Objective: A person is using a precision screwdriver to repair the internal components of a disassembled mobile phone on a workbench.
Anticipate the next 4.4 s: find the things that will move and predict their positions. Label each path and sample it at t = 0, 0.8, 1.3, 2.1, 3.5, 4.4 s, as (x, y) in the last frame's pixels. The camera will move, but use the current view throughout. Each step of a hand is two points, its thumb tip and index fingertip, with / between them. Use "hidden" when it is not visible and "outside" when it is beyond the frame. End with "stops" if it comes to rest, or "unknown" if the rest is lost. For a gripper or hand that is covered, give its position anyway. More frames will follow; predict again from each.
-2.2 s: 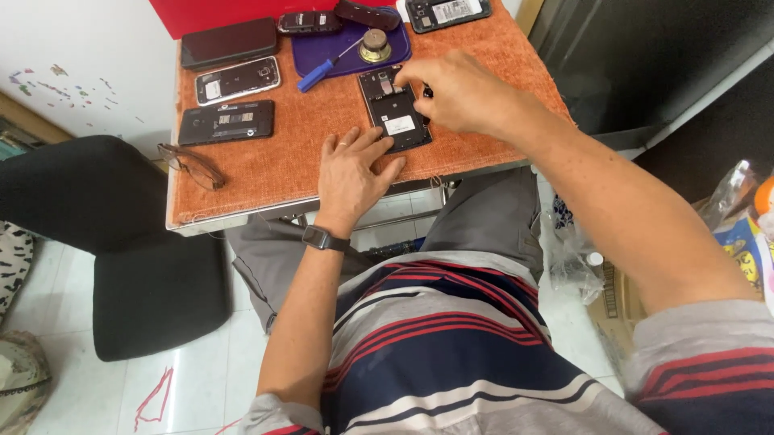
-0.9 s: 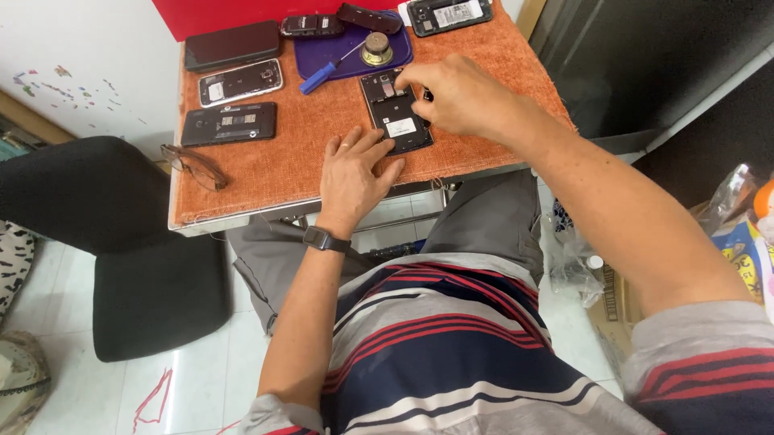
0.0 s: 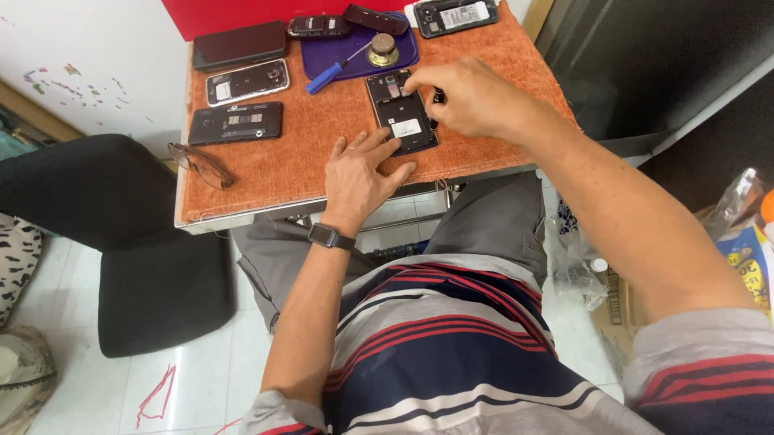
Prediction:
right hand: (434, 104)/(409, 91) (426, 100)/(419, 87) (439, 101)/(408, 89) (424, 93)/(433, 64) (423, 98)/(408, 81) (434, 102)/(408, 89)

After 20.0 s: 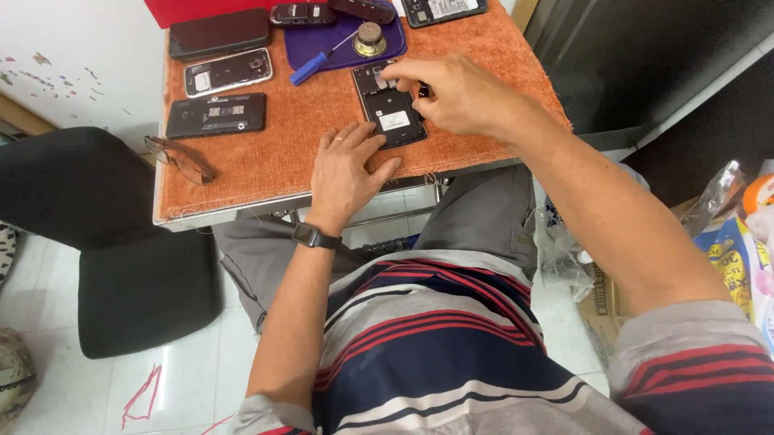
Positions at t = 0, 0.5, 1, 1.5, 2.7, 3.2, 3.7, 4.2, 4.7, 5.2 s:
left hand: (397, 161)/(384, 141) (396, 162)/(387, 141) (397, 162)/(383, 140) (396, 160)/(381, 136) (405, 164)/(373, 125) stops
right hand: (421, 96)/(384, 79) (413, 89)/(401, 72) (421, 96)/(385, 83) (414, 86)/(392, 76) (412, 92)/(393, 77) (417, 91)/(390, 71) (415, 89)/(397, 74) (419, 89)/(399, 77) (415, 95)/(391, 83) (409, 95)/(395, 77)

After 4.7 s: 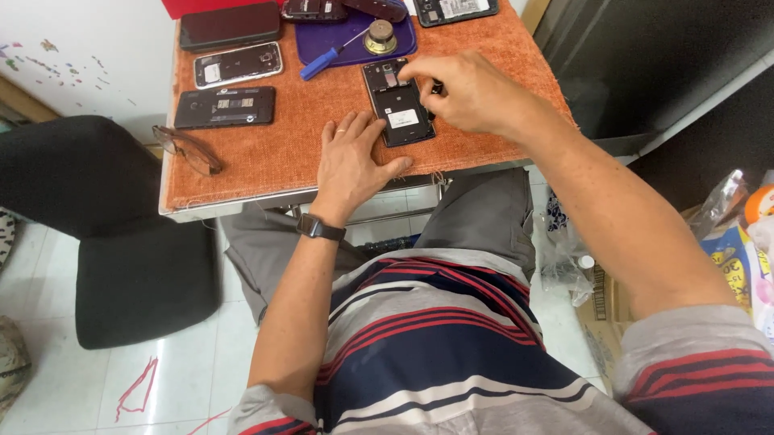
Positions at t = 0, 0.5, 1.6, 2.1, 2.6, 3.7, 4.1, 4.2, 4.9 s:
right hand: (428, 93)/(404, 80) (423, 92)/(409, 74) (428, 86)/(411, 71) (438, 88)/(410, 73) (429, 88)/(417, 71) (436, 90)/(412, 74) (431, 92)/(403, 73) (425, 96)/(407, 77) (424, 95)/(408, 79)

